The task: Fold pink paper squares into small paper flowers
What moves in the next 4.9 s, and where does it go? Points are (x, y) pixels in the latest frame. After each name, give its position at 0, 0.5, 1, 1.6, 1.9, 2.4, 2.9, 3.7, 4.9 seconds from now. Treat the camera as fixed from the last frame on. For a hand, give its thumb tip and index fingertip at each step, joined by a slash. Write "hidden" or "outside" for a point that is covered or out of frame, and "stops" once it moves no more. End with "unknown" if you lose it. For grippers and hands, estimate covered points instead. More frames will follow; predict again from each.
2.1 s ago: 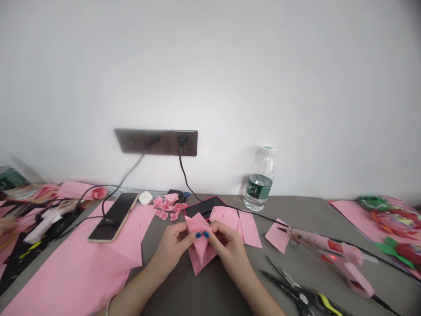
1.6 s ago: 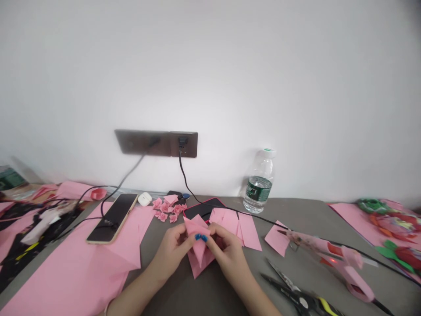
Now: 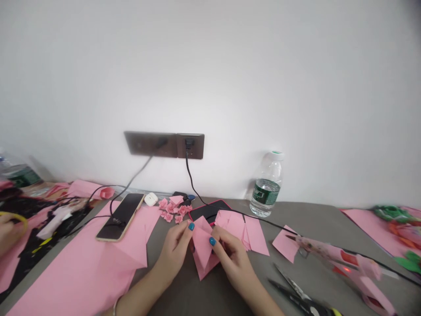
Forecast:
creased pink paper square: (203, 239) (199, 244) (204, 239) (205, 236) (206, 237) (212, 231) (215, 227) (201, 234) (206, 238)
left hand: (194, 224)/(188, 242) (189, 222)/(180, 241) (209, 238)/(203, 254) (209, 239)/(199, 269) (214, 242)/(201, 269) (214, 247)/(203, 264) (208, 238)/(198, 259) (200, 227)/(194, 248) (210, 238)/(204, 265)
right hand: (210, 237)/(217, 253) (208, 240)/(215, 258) (213, 236)/(219, 252) (214, 234)/(220, 251) (215, 233)/(220, 251) (221, 228)/(227, 246) (225, 225)/(228, 243) (209, 239)/(213, 254) (215, 230)/(215, 238)

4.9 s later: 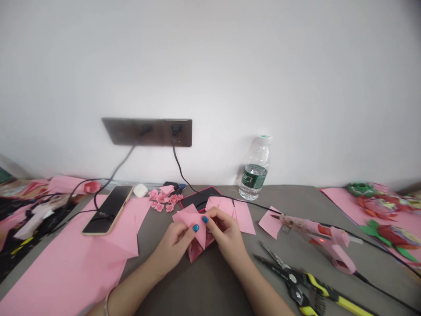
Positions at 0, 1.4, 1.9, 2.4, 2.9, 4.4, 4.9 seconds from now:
creased pink paper square: (195, 224) (196, 226) (191, 229) (199, 264) (228, 220) (197, 216) (196, 214)
left hand: (199, 224)/(194, 249) (188, 214)/(187, 233) (184, 214)/(178, 231) (198, 238)/(184, 247) (194, 237)/(179, 245) (197, 227)/(197, 209) (190, 215)/(192, 215)
right hand: (204, 216)/(204, 224) (206, 215)/(209, 228) (199, 224)/(207, 235) (196, 230)/(204, 239) (237, 201)/(242, 212) (203, 216)/(212, 228) (205, 214)/(211, 224)

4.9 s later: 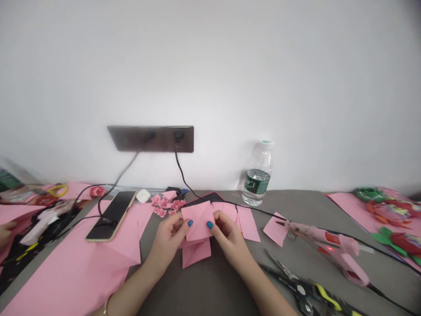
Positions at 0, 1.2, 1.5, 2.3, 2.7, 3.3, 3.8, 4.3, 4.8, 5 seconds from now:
creased pink paper square: (199, 220) (204, 233) (200, 229) (201, 236) (198, 238) (197, 239) (197, 240) (196, 244) (197, 245) (199, 250)
left hand: (193, 221)/(196, 221) (200, 229)/(200, 224) (198, 224)/(195, 231) (201, 229)/(197, 245) (199, 227)/(199, 242) (199, 228)/(200, 243) (195, 225)/(194, 242) (195, 228)/(189, 246) (196, 228)/(184, 245) (198, 236)/(186, 248)
right hand: (209, 220)/(214, 230) (215, 221)/(208, 229) (207, 223)/(207, 231) (205, 225)/(207, 233) (202, 227)/(203, 235) (200, 230)/(202, 236) (203, 228)/(208, 239) (202, 231)/(211, 244) (204, 229)/(212, 244) (204, 229)/(208, 243)

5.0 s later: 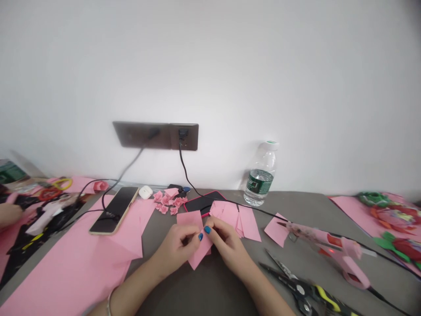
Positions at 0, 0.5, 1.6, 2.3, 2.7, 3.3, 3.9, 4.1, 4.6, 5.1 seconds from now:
creased pink paper square: (201, 247) (202, 245) (204, 233) (204, 233) (206, 233) (205, 223) (208, 228) (204, 223) (202, 227) (205, 228)
left hand: (200, 233)/(188, 245) (200, 233)/(187, 244) (190, 235)/(181, 244) (190, 235)/(182, 244) (192, 225)/(192, 234) (195, 223)/(199, 213) (206, 236)/(210, 233) (199, 223)/(201, 233) (195, 224)/(203, 217) (203, 231)/(202, 218)
right hand: (206, 227)/(209, 240) (205, 226)/(206, 235) (223, 211)/(220, 214) (212, 219)/(214, 233) (217, 215)/(220, 228) (207, 221)/(205, 225) (204, 231)/(210, 237) (211, 221)/(215, 230) (211, 220)/(207, 222) (221, 214)/(211, 210)

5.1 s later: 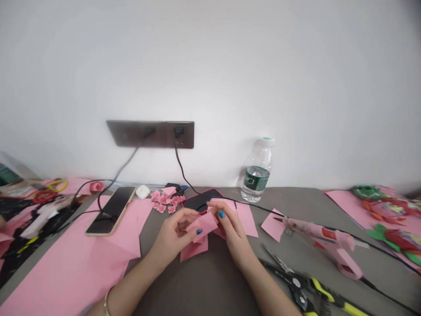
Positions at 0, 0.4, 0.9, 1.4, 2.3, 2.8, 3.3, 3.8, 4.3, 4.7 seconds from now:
creased pink paper square: (202, 226) (202, 227) (199, 227) (200, 232) (197, 239) stops
left hand: (201, 229)/(200, 216) (199, 225)/(203, 226) (198, 223)/(199, 229) (200, 225)/(196, 239) (196, 224)/(202, 240) (197, 224)/(203, 239) (197, 224)/(201, 238) (195, 224)/(191, 239) (195, 225)/(192, 240) (196, 224)/(195, 238)
right hand: (218, 211)/(208, 208) (206, 217)/(205, 224) (206, 216)/(209, 228) (204, 220)/(211, 231) (201, 226)/(209, 236) (201, 226)/(209, 235) (202, 227)/(206, 237) (200, 227)/(210, 237) (200, 227)/(209, 237) (200, 227)/(206, 237)

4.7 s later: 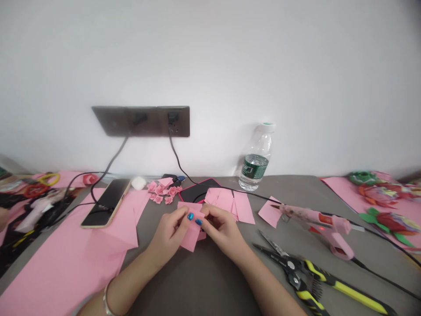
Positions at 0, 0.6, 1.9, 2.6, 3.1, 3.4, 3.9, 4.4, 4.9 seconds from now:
creased pink paper square: (193, 230) (191, 232) (195, 241) (203, 220) (203, 220) (200, 217) (196, 218) (198, 214) (197, 206)
left hand: (193, 214)/(192, 227) (192, 215)/(189, 231) (194, 225)/(184, 235) (191, 221)/(183, 233) (193, 218)/(184, 231) (190, 214)/(189, 222) (190, 216)/(189, 226) (189, 211)/(185, 222) (185, 205)/(189, 216)
right hand: (197, 217)/(202, 226) (197, 216)/(201, 228) (197, 216)/(199, 227) (203, 209)/(205, 218) (206, 205)/(206, 215) (200, 211)/(201, 214) (204, 212)/(204, 216) (207, 205)/(206, 210) (208, 201)/(205, 204)

